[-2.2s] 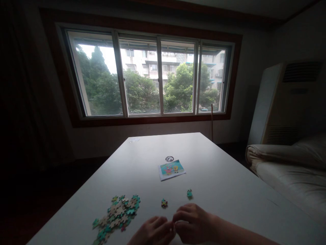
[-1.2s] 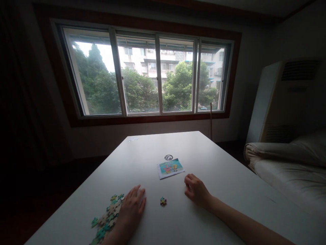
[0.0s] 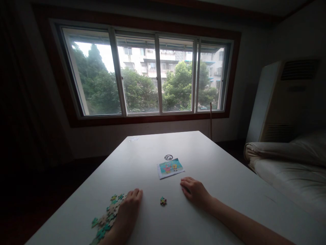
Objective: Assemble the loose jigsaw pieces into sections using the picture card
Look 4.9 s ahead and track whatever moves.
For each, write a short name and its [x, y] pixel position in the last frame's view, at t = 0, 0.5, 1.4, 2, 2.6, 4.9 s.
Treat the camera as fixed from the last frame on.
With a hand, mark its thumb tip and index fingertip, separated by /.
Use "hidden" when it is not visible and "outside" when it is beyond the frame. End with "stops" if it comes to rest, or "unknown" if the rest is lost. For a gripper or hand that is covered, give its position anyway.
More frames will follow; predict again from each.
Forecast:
left hand: [134, 200]/[142, 196] [133, 200]/[144, 192] [136, 195]/[141, 191] [136, 195]/[143, 191] [134, 194]/[142, 192] [170, 228]/[176, 225]
right hand: [184, 189]/[179, 188] [186, 188]/[181, 187] [186, 189]/[181, 188] [187, 189]/[181, 187] [186, 188]/[181, 187] [173, 227]/[176, 230]

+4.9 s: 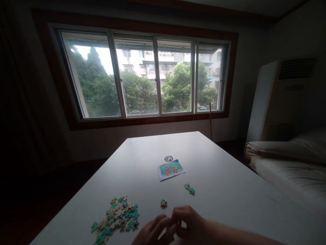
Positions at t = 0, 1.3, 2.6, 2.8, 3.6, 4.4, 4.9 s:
green jigsaw piece with tan back: hidden [169, 223] hidden hidden [174, 213] [190, 180] [189, 183]
left hand: [170, 231]/[176, 228] [167, 227]/[170, 220] [167, 227]/[173, 220] [167, 228]/[173, 222] [166, 221]/[171, 211] [144, 202]/[147, 195] [143, 201]/[147, 195]
right hand: [174, 230]/[176, 233] [177, 225]/[176, 229] [174, 224]/[176, 229] [173, 224]/[176, 229] [177, 213]/[178, 217] [190, 177]/[193, 183] [189, 185]/[192, 186]

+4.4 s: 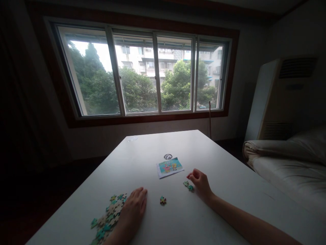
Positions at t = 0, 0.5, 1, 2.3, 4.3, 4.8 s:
left hand: [143, 198]/[147, 192] [143, 198]/[146, 192] [141, 199]/[148, 195] [137, 200]/[148, 195] [172, 232]/[176, 232] [173, 233]/[169, 231]
right hand: [189, 175]/[193, 180] [188, 182]/[191, 183] [188, 185]/[187, 185] [188, 184]/[185, 184] [174, 242]/[171, 232] [171, 236]/[168, 226]

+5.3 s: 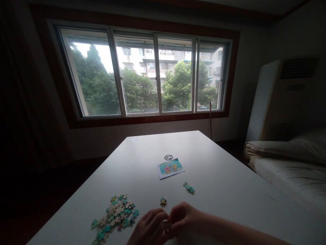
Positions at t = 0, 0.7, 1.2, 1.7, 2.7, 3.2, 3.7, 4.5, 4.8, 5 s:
green and cream jigsaw piece: [167, 222] [167, 219] hidden hidden [187, 182] hidden hidden hidden hidden hidden
left hand: [171, 231]/[169, 229] [170, 229]/[169, 224] [172, 228]/[172, 221] [172, 232]/[167, 235] [166, 223]/[165, 231] [159, 214]/[164, 217] [148, 201]/[149, 198] [141, 196]/[141, 201] [145, 196]/[142, 204] [145, 196]/[142, 204]
right hand: [170, 234]/[169, 228] [171, 220]/[172, 221] [170, 228]/[171, 228] [169, 230]/[172, 228] [186, 181]/[189, 187] [187, 182]/[185, 184] [186, 191]/[181, 187] stops

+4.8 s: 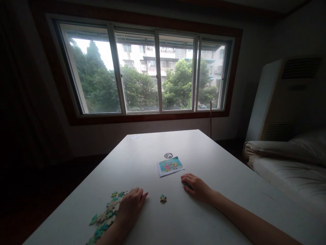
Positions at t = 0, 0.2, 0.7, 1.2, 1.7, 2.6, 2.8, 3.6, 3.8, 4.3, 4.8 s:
left hand: [145, 193]/[142, 200] [145, 192]/[142, 201] [147, 192]/[142, 202] [153, 203]/[146, 210] [155, 209]/[153, 208] [157, 208]/[159, 206] [153, 205]/[160, 201] [163, 219]/[168, 217] [168, 222]/[168, 226] [169, 227]/[171, 227] [171, 223]/[171, 218]
right hand: [186, 188]/[182, 185] [186, 188]/[182, 185] [186, 188]/[182, 185] [181, 189]/[178, 191] [170, 215]/[169, 221] [169, 216]/[169, 221] [170, 216]/[169, 221] [169, 217]/[168, 220] [170, 221]/[165, 218] [171, 226]/[171, 225] [171, 222]/[173, 224]

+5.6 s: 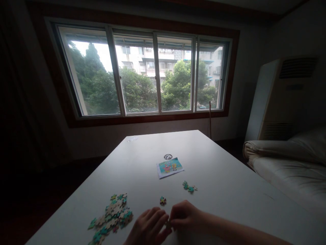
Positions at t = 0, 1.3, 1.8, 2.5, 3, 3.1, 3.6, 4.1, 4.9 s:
teal jigsaw piece with tan back: [168, 223] [168, 219] [168, 220] [168, 220] [168, 222] [168, 223] [170, 222] [169, 221] [188, 180]
left hand: [169, 224]/[169, 220] [166, 222]/[167, 222] [168, 227]/[165, 226] [167, 223]/[166, 221] [168, 226]/[166, 224] [169, 227]/[168, 224] [166, 227]/[167, 230] [166, 230]/[169, 230] [149, 203]/[152, 194]
right hand: [170, 226]/[172, 227] [171, 217]/[173, 222] [170, 220]/[171, 223] [172, 213]/[173, 224] [170, 227]/[170, 225] [170, 225]/[170, 224] [171, 222]/[170, 221] [172, 226]/[169, 218] [191, 179]/[188, 181]

